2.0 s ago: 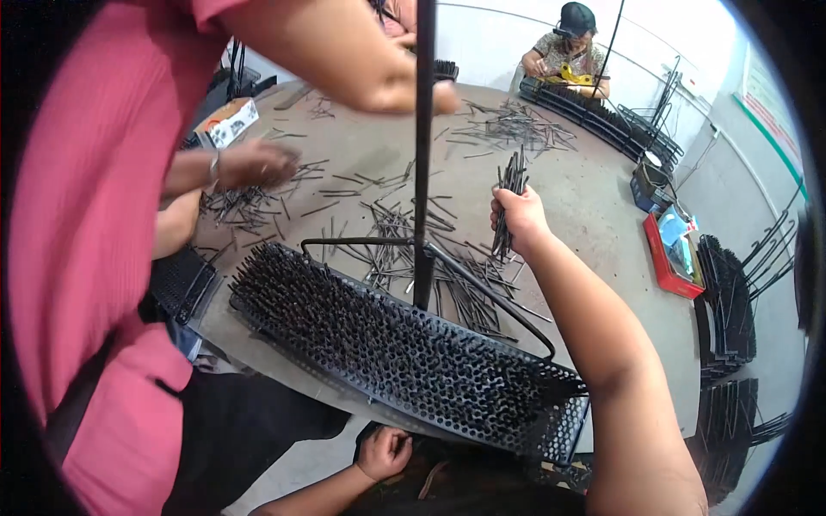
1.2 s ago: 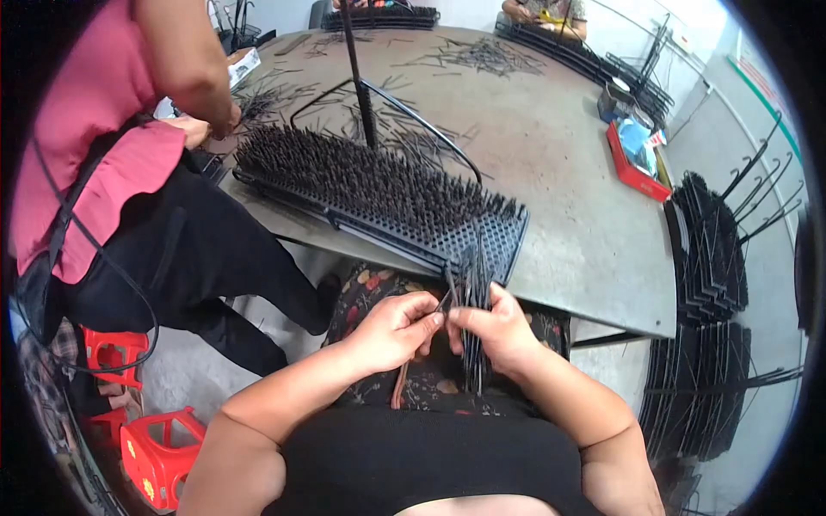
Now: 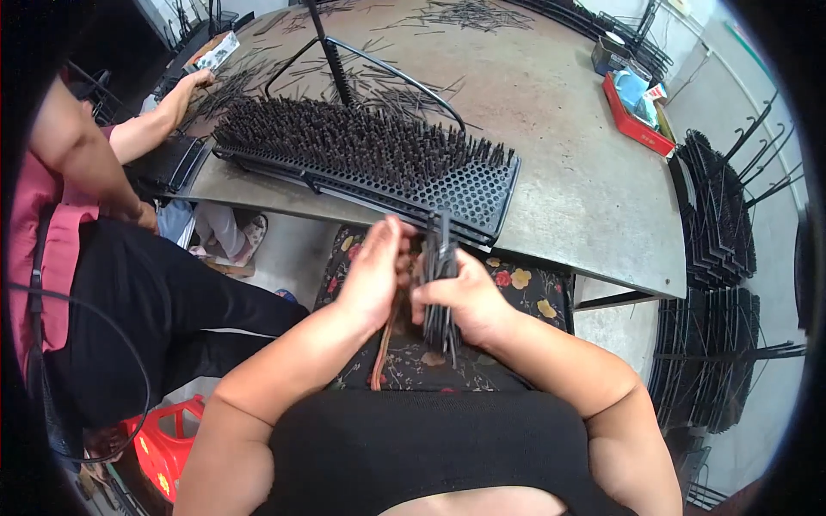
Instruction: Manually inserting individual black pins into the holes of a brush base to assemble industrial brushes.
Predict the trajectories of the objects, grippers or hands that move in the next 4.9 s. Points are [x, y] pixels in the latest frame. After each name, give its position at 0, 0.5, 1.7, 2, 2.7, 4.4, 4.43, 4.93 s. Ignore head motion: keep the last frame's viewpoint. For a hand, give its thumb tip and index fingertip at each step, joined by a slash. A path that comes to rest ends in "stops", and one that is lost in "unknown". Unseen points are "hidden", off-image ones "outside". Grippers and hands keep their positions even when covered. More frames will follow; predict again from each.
bundle of black pins: [439, 286] [439, 285] [404, 244] [406, 237] [446, 267] [425, 260] stops
left hand: [382, 213]/[406, 230] [376, 194]/[396, 169] [435, 248]/[436, 240] [426, 230]/[429, 231] [464, 278]/[468, 278] [445, 265]/[444, 268] stops
right hand: [419, 292]/[421, 273] [415, 291]/[410, 264] [467, 272]/[452, 249] [463, 271]/[456, 249] [513, 153]/[512, 131] [504, 160]/[507, 159] [504, 157]/[506, 156] [506, 156]/[505, 146]

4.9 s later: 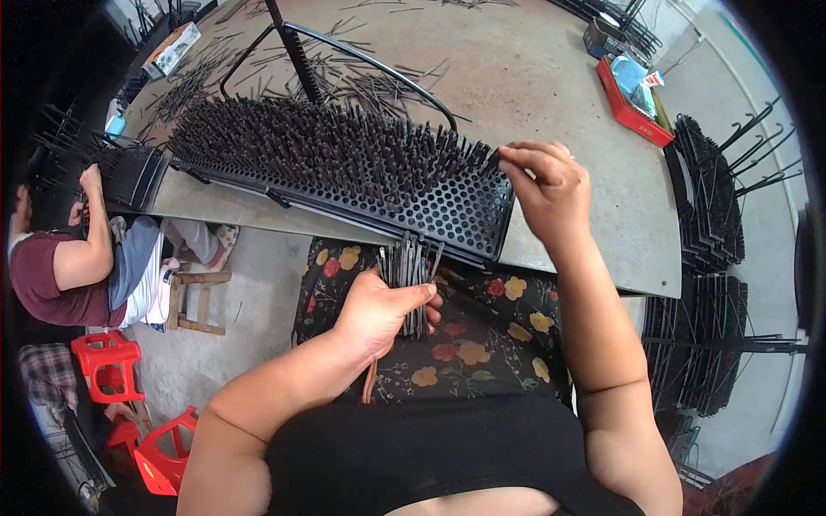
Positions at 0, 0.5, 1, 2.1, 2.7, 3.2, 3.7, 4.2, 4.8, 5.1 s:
bundle of black pins: [410, 283] [410, 283] [420, 291] [421, 294] [426, 297] [419, 292] [421, 296] [421, 294] [409, 292] [404, 282]
single black pin: hidden [446, 263] [531, 160] hidden hidden hidden hidden hidden hidden hidden
single black pin: hidden hidden hidden hidden hidden [457, 279] [529, 191] [503, 174] hidden hidden
single black pin: hidden hidden hidden hidden hidden hidden hidden hidden [453, 275] [507, 180]
left hand: [433, 286]/[433, 289] [437, 286]/[441, 282] [445, 297]/[444, 296] [446, 304]/[449, 295] [449, 307]/[454, 293] [446, 299]/[449, 289] [445, 302]/[445, 294] [447, 303]/[447, 294] [441, 298]/[443, 286] [430, 286]/[431, 286]
right hand: [505, 164]/[505, 152] [456, 247]/[456, 231] [548, 144]/[553, 135] [482, 236]/[484, 221] [530, 160]/[537, 154] [470, 261]/[473, 252] [541, 182]/[550, 171] [512, 188]/[517, 177] [455, 260]/[455, 246] [518, 177]/[520, 167]

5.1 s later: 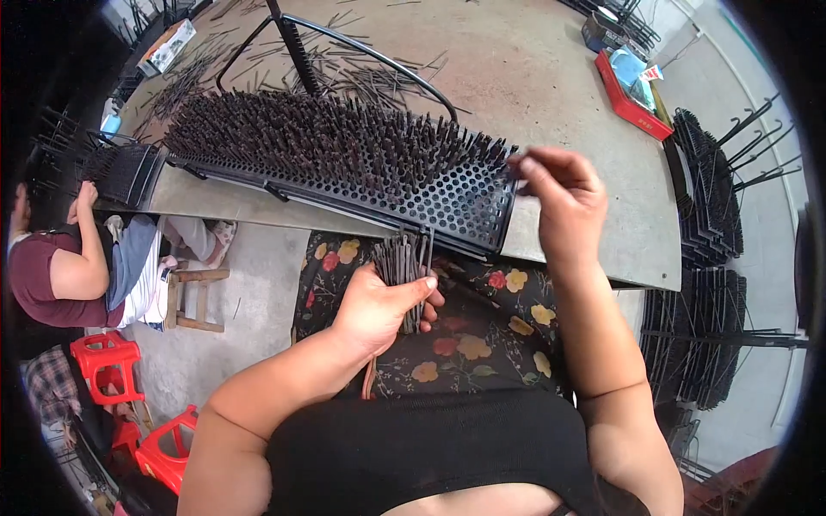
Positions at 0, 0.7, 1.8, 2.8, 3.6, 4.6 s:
single black pin: hidden hidden hidden [448, 277] [529, 170] hidden
left hand: [432, 279]/[433, 279] [436, 280]/[433, 284] [435, 282]/[435, 280] [437, 298]/[438, 292] [429, 284]/[429, 287] [428, 284]/[429, 285]
right hand: [520, 169]/[522, 159] [478, 149]/[472, 132] [513, 145]/[520, 128] [452, 254]/[474, 203] [557, 169]/[564, 158] [488, 198]/[491, 178]

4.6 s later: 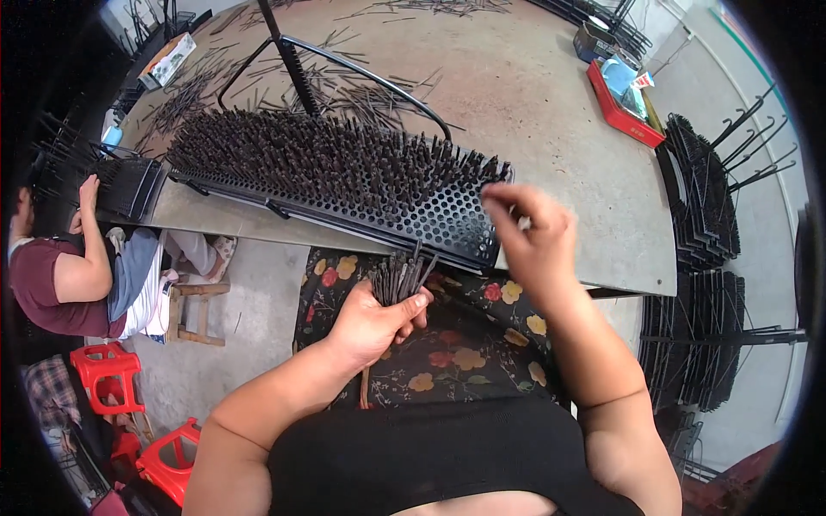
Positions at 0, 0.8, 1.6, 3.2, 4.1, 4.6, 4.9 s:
bundle of black pins: [398, 286] [399, 282] [397, 284] hidden [420, 267] [417, 270] [417, 274]
single black pin: hidden hidden hidden hidden hidden [460, 264] [506, 186]
right hand: [482, 214]/[485, 194] [474, 174]/[484, 163] [503, 170]/[513, 166] [490, 180]/[497, 171] [512, 177]/[528, 165] [478, 238]/[485, 220] [520, 182]/[538, 174]

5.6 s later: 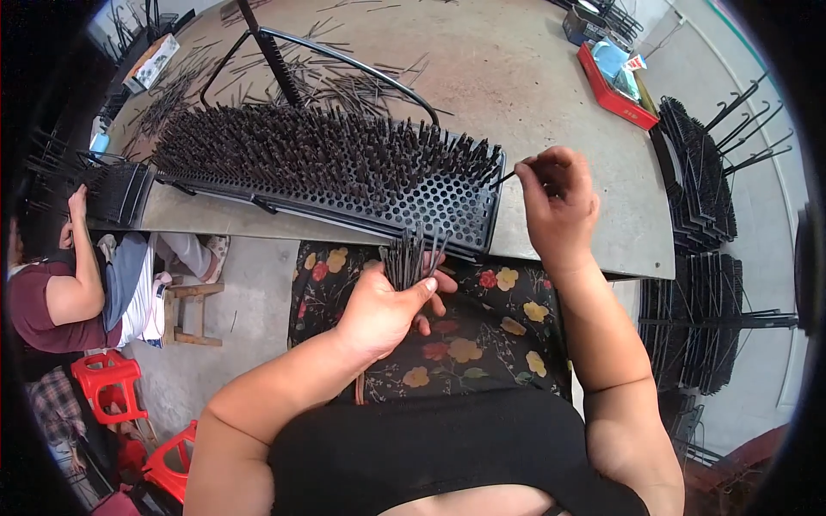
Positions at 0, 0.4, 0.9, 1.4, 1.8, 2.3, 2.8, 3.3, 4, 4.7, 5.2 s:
bundle of black pins: [410, 266] [395, 265] [379, 255] [383, 259] [399, 262] [391, 257] [392, 258] [395, 260] [398, 261] [405, 266] [406, 268]
single black pin: hidden [443, 247] [459, 142] hidden hidden hidden hidden hidden hidden hidden hidden
single black pin: hidden hidden hidden hidden hidden [446, 232] [474, 155] hidden hidden hidden hidden
left hand: [435, 274]/[441, 261] [426, 265]/[429, 258] [409, 255]/[411, 256] [412, 257]/[416, 256] [421, 268]/[427, 264] [420, 263]/[426, 256] [419, 266]/[423, 260] [421, 267]/[432, 269] [425, 268]/[433, 267] [427, 274]/[436, 270] [431, 275]/[443, 274]
right hand: [523, 167]/[543, 154] [452, 241]/[456, 217] [462, 149]/[475, 130] [429, 223]/[429, 195] [469, 157]/[482, 141] [462, 203]/[475, 179] [479, 160]/[492, 149] [489, 185]/[501, 163] [482, 184]/[486, 171] [505, 173]/[519, 154] [468, 240]/[476, 215]

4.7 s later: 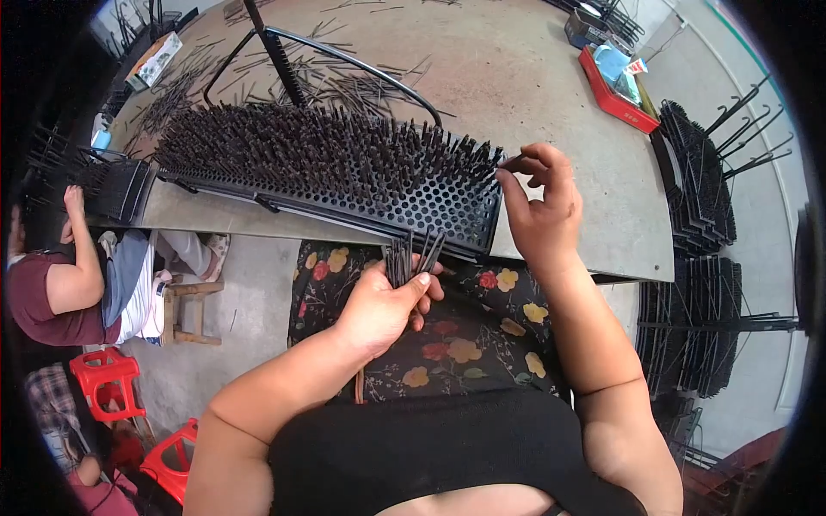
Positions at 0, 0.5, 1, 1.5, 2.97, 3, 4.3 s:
bundle of black pins: [407, 266] [408, 268] [409, 268] [382, 260] [399, 268] [399, 271] [397, 261]
left hand: [428, 274]/[437, 270] [432, 275]/[444, 274] [429, 275]/[441, 273] [408, 262]/[420, 259] [423, 272]/[433, 270] [424, 277]/[434, 275] [421, 274]/[425, 275]
right hand: [507, 174]/[521, 156] [470, 240]/[478, 216] [496, 194]/[500, 182] [447, 208]/[454, 186] [423, 243]/[420, 217] [422, 249]/[417, 221] [495, 185]/[497, 168]

